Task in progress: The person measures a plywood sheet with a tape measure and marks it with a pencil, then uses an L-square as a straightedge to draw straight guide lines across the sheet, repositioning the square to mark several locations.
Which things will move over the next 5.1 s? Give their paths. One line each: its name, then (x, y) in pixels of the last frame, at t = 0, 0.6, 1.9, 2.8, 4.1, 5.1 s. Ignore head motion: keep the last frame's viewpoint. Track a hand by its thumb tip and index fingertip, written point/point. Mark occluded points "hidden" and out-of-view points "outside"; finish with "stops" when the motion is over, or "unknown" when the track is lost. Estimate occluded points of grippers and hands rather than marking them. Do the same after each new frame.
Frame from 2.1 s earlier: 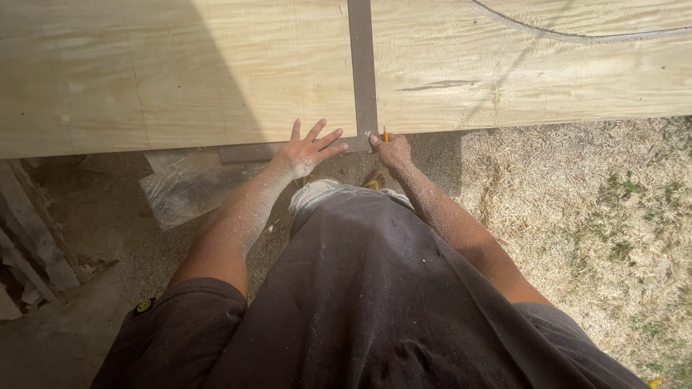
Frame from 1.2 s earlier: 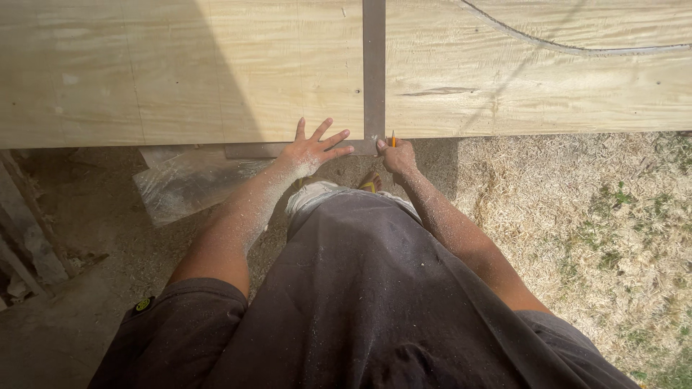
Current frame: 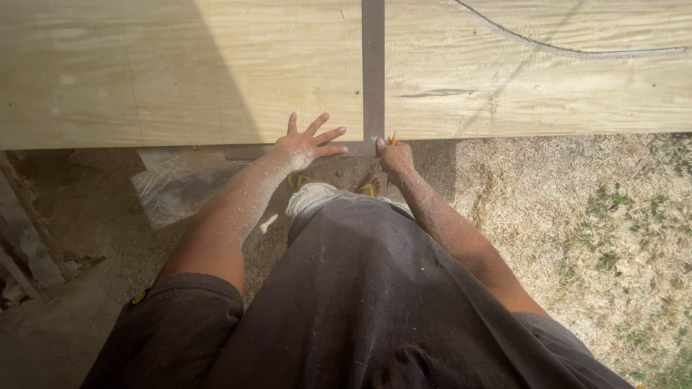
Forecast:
large metal L-square: (373, 94) (374, 95) (373, 95) (373, 99) (373, 99) (442, 90)
orange pencil: (394, 140) (393, 141) (396, 96) outside (396, 154) (453, 140)
left hand: (300, 148)/(345, 150) (297, 150)/(345, 151) (306, 150)/(346, 152) (310, 160)/(345, 152) (305, 148)/(345, 149) (368, 144)/(412, 146)
right hand: (380, 138)/(376, 148) (378, 140)/(375, 148) (403, 85)/(399, 95) outside (391, 155)/(394, 153) (441, 140)/(438, 148)

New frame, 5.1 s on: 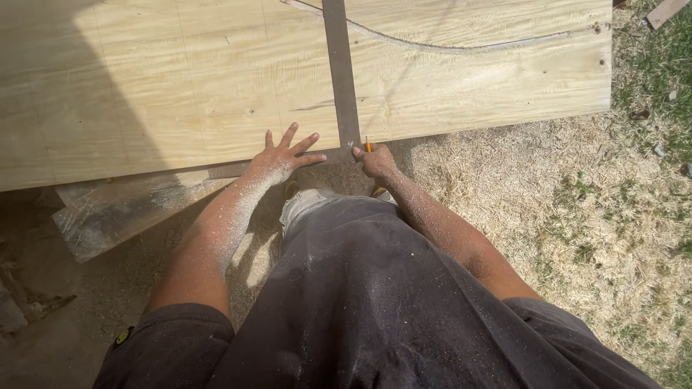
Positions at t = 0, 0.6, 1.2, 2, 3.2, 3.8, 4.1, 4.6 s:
orange pencil: (368, 146) (375, 145) (373, 144) (376, 128) (362, 47) (370, 95) (377, 153) (375, 154)
right hand: (354, 148)/(356, 155) (361, 150)/(357, 156) (359, 143)/(358, 159) (378, 119)/(377, 127) (355, 44)/(359, 31) (365, 93)/(366, 85) (370, 153)/(372, 148) (363, 150)/(368, 156)

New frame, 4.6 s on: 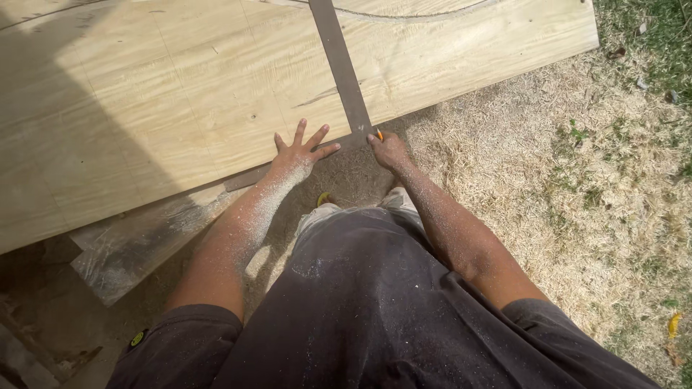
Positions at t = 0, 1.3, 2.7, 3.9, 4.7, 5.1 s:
large metal L-square: (348, 86) (402, 70) (416, 69) stops
orange pencil: (381, 136) (430, 110) (445, 109) (456, 95) (440, 36) (447, 60)
left hand: (299, 160)/(337, 148) (351, 145)/(393, 129) (362, 146)/(403, 126) stops
right hand: (369, 134)/(373, 139) (415, 114)/(420, 124) (430, 109)/(432, 116) (446, 87)/(450, 114) (435, 33)/(428, 22) (442, 56)/(434, 48)

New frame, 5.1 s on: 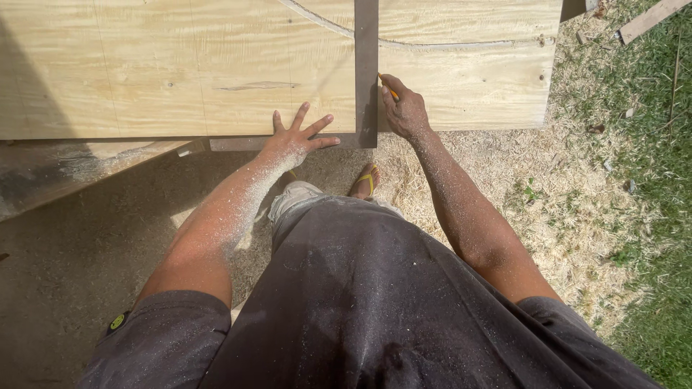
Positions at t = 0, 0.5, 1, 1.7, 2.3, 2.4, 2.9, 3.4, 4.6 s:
large metal L-square: (367, 89) (366, 86) (386, 87) (435, 89) (439, 89) stops
orange pencil: (390, 92) (392, 144) (404, 136) (450, 137) (453, 135) (456, 134) (458, 135) (461, 131) (476, 119)
left hand: (293, 147)/(338, 141) (294, 143)/(337, 141) (313, 140)/(358, 141) (362, 137)/(405, 141) (368, 141)/(410, 141) (369, 141)/(410, 141) (365, 143)/(411, 142) (366, 139)/(411, 141) (370, 142)/(412, 141)
right hand: (384, 86)/(383, 74) (384, 147)/(390, 158) (388, 137)/(389, 137) (434, 140)/(430, 143) (440, 137)/(436, 139) (440, 136)/(436, 138) (443, 136)/(441, 137) (452, 130)/(452, 140) (472, 111)/(467, 101)

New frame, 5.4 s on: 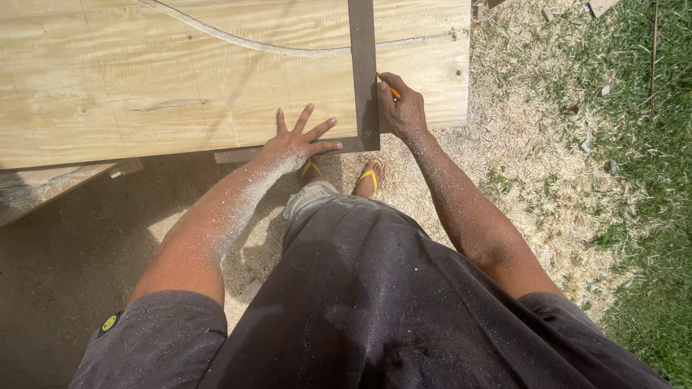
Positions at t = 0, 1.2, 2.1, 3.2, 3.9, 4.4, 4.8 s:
large metal L-square: (365, 92) (329, 110) outside outside outside outside outside
orange pencil: (391, 91) (362, 141) (99, 314) outside outside outside outside
left hand: (299, 151)/(339, 146) (308, 178)/(289, 160) (121, 349)/(158, 341) outside outside outside outside
right hand: (383, 83)/(383, 74) (338, 149)/(332, 143) (108, 334)/(106, 332) outside outside outside outside

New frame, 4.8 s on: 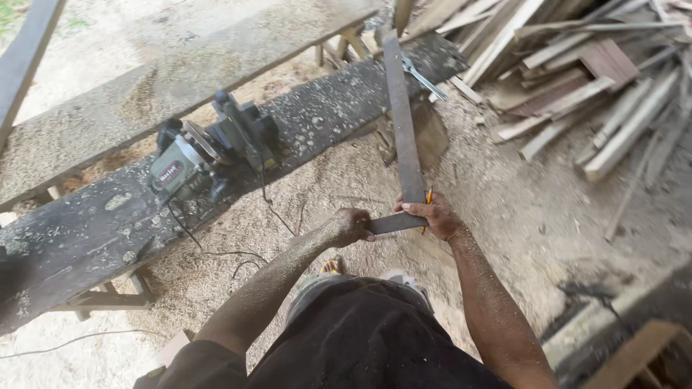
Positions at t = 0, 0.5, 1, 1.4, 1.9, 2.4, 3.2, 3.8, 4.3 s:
large metal L-square: (409, 171) (386, 62) (368, 46) (363, 42) (365, 41) hidden hidden hidden hidden
orange pencil: (429, 199) (402, 97) (383, 93) (408, 78) (505, 174) (508, 388) outside outside outside
small try square: outside outside outside outside outside outside (620, 376) outside outside
left hand: (374, 241)/(368, 227) (370, 138)/(360, 137) (355, 115)/(346, 115) (362, 93)/(363, 83) (444, 149)/(452, 143) (501, 315)/(497, 308) outside outside outside
right hand: (407, 206)/(400, 202) (389, 106)/(382, 108) (373, 99)/(380, 99) (399, 79)/(394, 76) (505, 162)/(498, 165) (499, 371)/(509, 371) outside outside outside

